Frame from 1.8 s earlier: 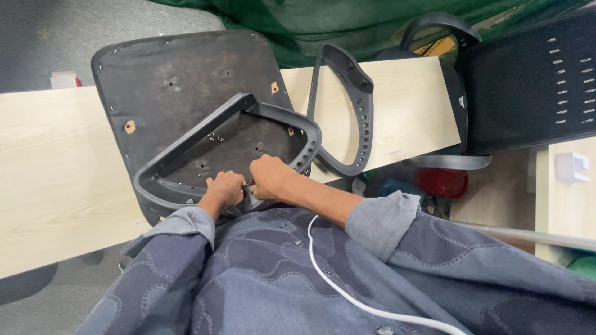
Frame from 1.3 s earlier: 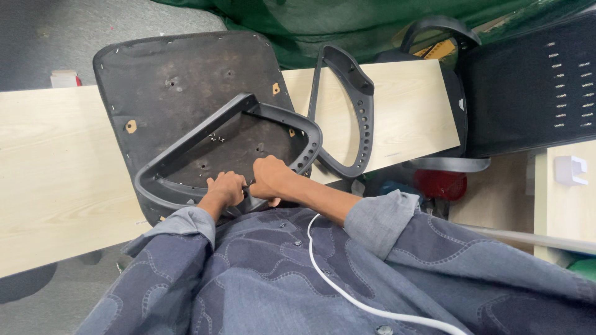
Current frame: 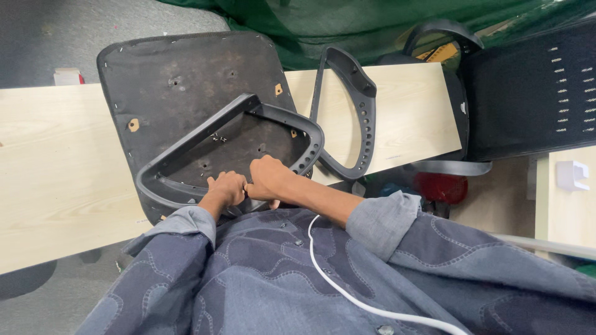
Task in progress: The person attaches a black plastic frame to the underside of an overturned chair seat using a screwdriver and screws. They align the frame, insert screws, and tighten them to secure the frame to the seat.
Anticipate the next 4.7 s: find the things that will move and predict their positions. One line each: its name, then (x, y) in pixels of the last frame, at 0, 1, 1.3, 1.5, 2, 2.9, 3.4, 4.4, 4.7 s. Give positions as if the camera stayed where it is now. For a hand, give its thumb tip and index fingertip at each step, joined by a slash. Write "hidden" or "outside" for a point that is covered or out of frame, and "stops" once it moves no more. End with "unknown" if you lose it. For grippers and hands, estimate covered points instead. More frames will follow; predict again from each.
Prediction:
right hand: (250, 190)/(267, 186) (265, 190)/(256, 187) (264, 184)/(267, 190) (268, 189)/(263, 183) (259, 191)/(267, 187) (264, 189)/(260, 183) (257, 187)/(271, 188) (269, 194)/(261, 188) (254, 189)/(269, 185)

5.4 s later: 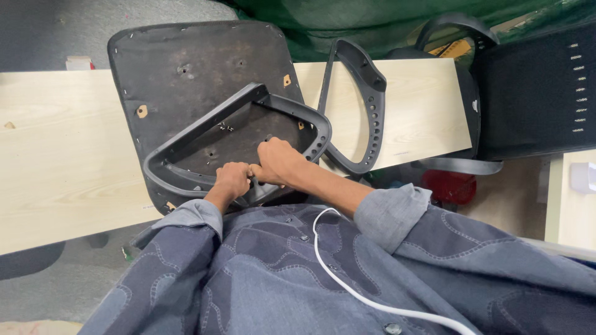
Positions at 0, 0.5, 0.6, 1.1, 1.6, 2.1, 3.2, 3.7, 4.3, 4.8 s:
black plastic armrest frame: (212, 118) (210, 119) (210, 118) (208, 117) (208, 117) (208, 117) (212, 119) (211, 118) (210, 117) (186, 128)
dark-handled screwdriver: (256, 175) (256, 173) (256, 173) (260, 172) (263, 173) (262, 174) (260, 174) (261, 171) (263, 168) (258, 159)
right hand: (255, 170)/(272, 163) (258, 170)/(277, 164) (259, 171)/(276, 164) (262, 174)/(265, 168) (276, 182)/(266, 172) (267, 177)/(276, 184) (263, 176)/(271, 167) (270, 178)/(261, 170) (263, 175)/(269, 164) (263, 163)/(262, 159)

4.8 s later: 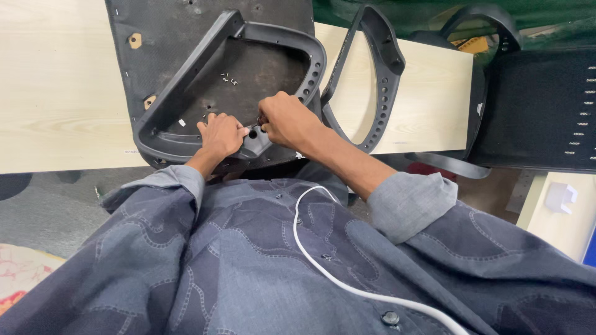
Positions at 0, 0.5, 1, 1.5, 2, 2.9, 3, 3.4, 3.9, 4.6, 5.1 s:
dark-handled screwdriver: (262, 122) (280, 118) (266, 117) (264, 126) (266, 128) (259, 129) (259, 130) (260, 131) (260, 133) (262, 130) (258, 132)
left hand: (247, 133)/(242, 133) (222, 139)/(217, 136) (235, 164)/(212, 133) (209, 162)/(213, 140) (201, 158)/(212, 143) (201, 159)/(213, 141) (202, 159)/(213, 141) (205, 156)/(215, 140) (204, 157)/(215, 140) (206, 155)/(216, 139) (209, 164)/(216, 139)
right hand: (266, 127)/(266, 122) (274, 120)/(284, 121) (272, 120)/(274, 122) (277, 134)/(269, 127) (268, 134)/(274, 145) (265, 133)/(272, 142) (263, 134)/(272, 145) (266, 144)/(266, 137) (267, 137)/(276, 147) (268, 134)/(278, 146) (264, 136)/(270, 129)

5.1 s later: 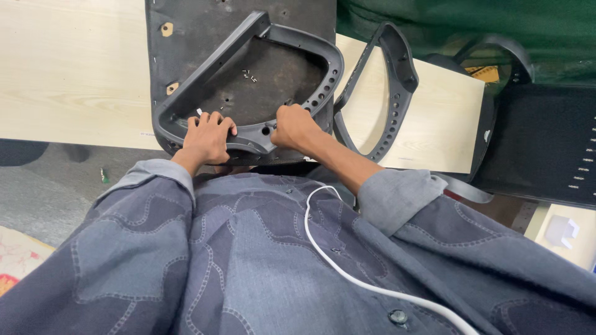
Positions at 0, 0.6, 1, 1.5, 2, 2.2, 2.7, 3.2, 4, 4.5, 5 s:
dark-handled screwdriver: (275, 128) (287, 122) (285, 127) (294, 127) (278, 124) (272, 124) (272, 124) (277, 124) (284, 124) (286, 131) (288, 129)
small metal screw: hidden hidden hidden hidden hidden (241, 94) (241, 93) (246, 93) (254, 88) (255, 97) (259, 93)
left hand: (224, 156)/(233, 133) (222, 108)/(215, 101) (221, 98)/(221, 98) (230, 107)/(230, 115) (236, 90)/(239, 94) (236, 87)/(240, 90) (236, 89)/(243, 91) (237, 91)/(245, 93) (231, 138)/(223, 118) (224, 158)/(215, 124) (240, 161)/(224, 134)
right hand: (281, 132)/(287, 126) (284, 118)/(279, 122) (285, 128)/(282, 127) (301, 130)/(293, 126) (286, 135)/(284, 121) (283, 138)/(280, 123) (282, 138)/(277, 122) (284, 139)/(278, 121) (293, 140)/(290, 121) stops

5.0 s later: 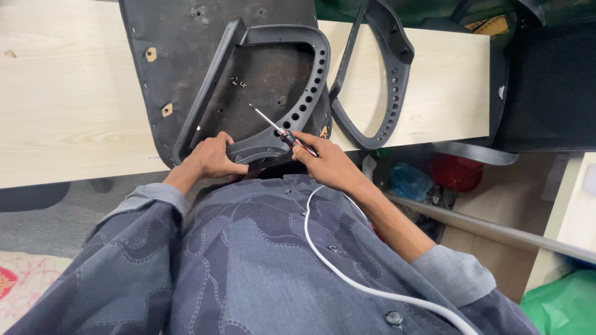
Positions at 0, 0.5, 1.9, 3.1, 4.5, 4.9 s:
black plastic armrest frame: (208, 86) (178, 85) (185, 86) stops
dark-handled screwdriver: (286, 136) (274, 137) (266, 151) (260, 157) (248, 164) (252, 169)
small metal screw: (250, 104) (237, 110) hidden hidden hidden hidden
left hand: (246, 172)/(227, 145) (256, 154)/(225, 136) (243, 147)/(238, 136) (245, 148)/(239, 135) (244, 143)/(245, 150) (256, 144)/(251, 157)
right hand: (295, 150)/(291, 133) (283, 149)/(280, 134) (274, 156)/(274, 149) (266, 154)/(261, 161) (251, 154)/(236, 157) (237, 153)/(232, 162)

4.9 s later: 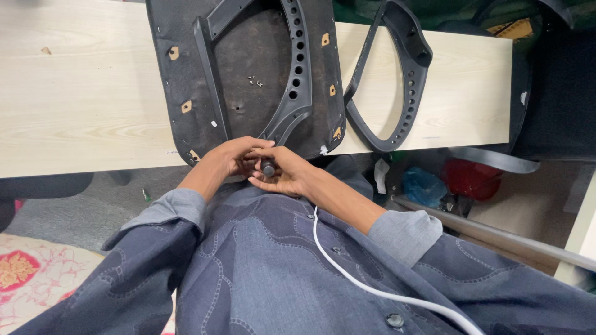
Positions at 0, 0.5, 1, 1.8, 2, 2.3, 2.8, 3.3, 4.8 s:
dark-handled screwdriver: (267, 166) (272, 159) (274, 163) (271, 163) (272, 162) (270, 160) (268, 164) (270, 154) (274, 166)
right hand: (254, 149)/(248, 159) (274, 147)/(255, 155) (268, 148)/(256, 157) (267, 145)/(258, 151) (267, 146)/(258, 157) (266, 146)/(256, 155) (265, 146)/(257, 156) (269, 141)/(261, 150) (264, 145)/(260, 158)

